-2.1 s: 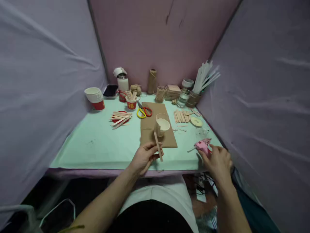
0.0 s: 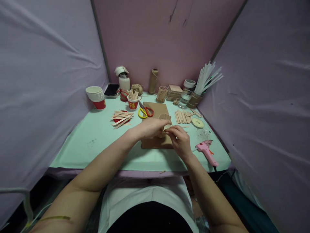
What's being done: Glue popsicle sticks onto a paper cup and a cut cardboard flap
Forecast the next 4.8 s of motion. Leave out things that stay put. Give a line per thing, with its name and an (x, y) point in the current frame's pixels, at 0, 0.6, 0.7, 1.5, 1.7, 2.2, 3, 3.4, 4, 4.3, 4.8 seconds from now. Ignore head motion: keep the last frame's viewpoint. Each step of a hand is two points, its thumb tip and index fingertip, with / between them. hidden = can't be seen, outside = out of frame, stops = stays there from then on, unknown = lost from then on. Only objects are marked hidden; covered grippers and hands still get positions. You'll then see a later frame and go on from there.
left hand: (162, 131)/(170, 125) (163, 130)/(171, 126) (163, 130)/(170, 126) (162, 131)/(171, 126) (163, 131)/(170, 126) (163, 131)/(170, 127) (163, 131)/(170, 123) (162, 130)/(165, 128) stops
right hand: (168, 131)/(164, 132) (167, 129)/(163, 129) (167, 129)/(163, 129) (167, 128)/(163, 129) (167, 128)/(163, 130) (167, 129)/(163, 130) (166, 137)/(169, 126) (164, 136)/(163, 129) (163, 135)/(167, 133) stops

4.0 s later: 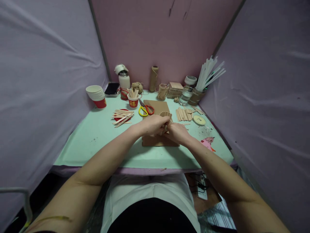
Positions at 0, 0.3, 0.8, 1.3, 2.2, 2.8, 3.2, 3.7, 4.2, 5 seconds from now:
left hand: (162, 128)/(166, 127) (162, 128)/(166, 127) (162, 130)/(167, 126) (163, 128)/(166, 125) (161, 133)/(161, 113) (161, 137)/(158, 120) (161, 138)/(157, 119) (162, 139)/(163, 122) (159, 139)/(160, 118) (161, 136)/(162, 120)
right hand: (163, 132)/(167, 131) (163, 132)/(167, 131) (161, 131)/(166, 133) (166, 131)/(167, 133) (174, 134)/(174, 126) (167, 139)/(169, 127) (165, 137)/(168, 124) (192, 118)/(191, 115) (188, 113)/(190, 111) unknown

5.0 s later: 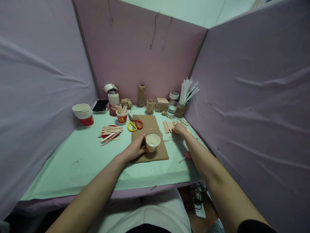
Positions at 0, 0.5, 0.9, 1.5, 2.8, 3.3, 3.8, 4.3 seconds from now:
pink hot glue gun: (189, 155) (189, 155) (189, 155) (189, 155) (194, 156) (193, 156) (177, 167) (161, 173)
wooden popsicle stick: hidden hidden hidden (181, 124) (144, 175) (134, 160) (136, 161) (137, 165)
left hand: (150, 151)/(151, 135) (150, 151)/(151, 135) (150, 152)/(150, 134) (149, 150)/(148, 131) (148, 177)/(146, 174) (135, 159)/(134, 157) (137, 161)/(137, 160) (140, 167)/(139, 166)

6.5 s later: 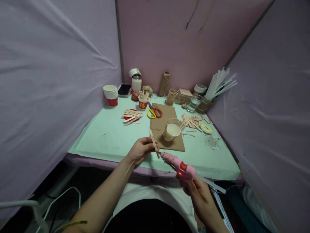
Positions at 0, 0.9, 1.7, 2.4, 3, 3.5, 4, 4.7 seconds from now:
pink hot glue gun: (180, 167) hidden (212, 155) stops
wooden popsicle stick: (155, 144) (153, 141) (171, 145) (174, 135) (173, 137) (173, 137) (174, 135) hidden
left hand: (156, 144)/(156, 143) (156, 142)/(154, 141) (172, 148)/(176, 146) (164, 129)/(171, 128) (168, 132)/(170, 135) (169, 133)/(171, 135) (170, 136)/(172, 136) (172, 136)/(173, 136)

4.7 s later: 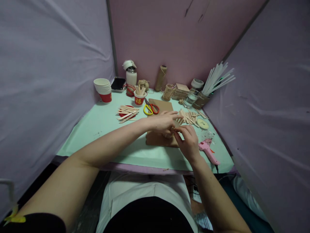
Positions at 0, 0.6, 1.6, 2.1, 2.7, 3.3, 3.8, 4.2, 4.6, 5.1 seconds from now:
left hand: (170, 133)/(171, 133) (171, 134)/(172, 134) (168, 126)/(165, 126) (169, 129)/(167, 129) (168, 127)/(167, 128) (169, 127)/(168, 127) (167, 123)/(170, 116) (168, 125)/(171, 117) (170, 126)/(172, 116) (171, 127)/(171, 125)
right hand: (174, 131)/(173, 131) (172, 135)/(173, 128) (178, 138)/(182, 125) (180, 135)/(181, 128) (183, 136)/(183, 128) (182, 136)/(183, 129) (183, 136)/(181, 131) (181, 136)/(181, 133) stops

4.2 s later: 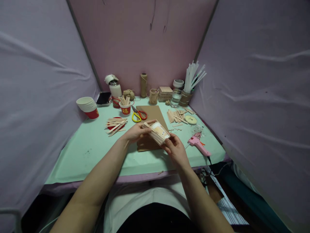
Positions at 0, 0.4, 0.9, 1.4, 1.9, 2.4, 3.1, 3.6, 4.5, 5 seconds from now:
left hand: (153, 130)/(156, 121) (154, 130)/(156, 120) (155, 131)/(156, 129) (156, 129)/(158, 125) (155, 130)/(157, 131) (156, 134)/(155, 120) (159, 146)/(160, 122) (158, 146)/(160, 125) (155, 141)/(157, 125) (156, 141)/(156, 125)
right hand: (166, 138)/(167, 134) (166, 137)/(167, 133) (166, 138)/(167, 133) (168, 139)/(168, 134) (167, 139)/(168, 134) (162, 144)/(165, 136) (157, 144)/(164, 130) (158, 144)/(164, 130) (183, 120)/(185, 117) (181, 120)/(183, 117)

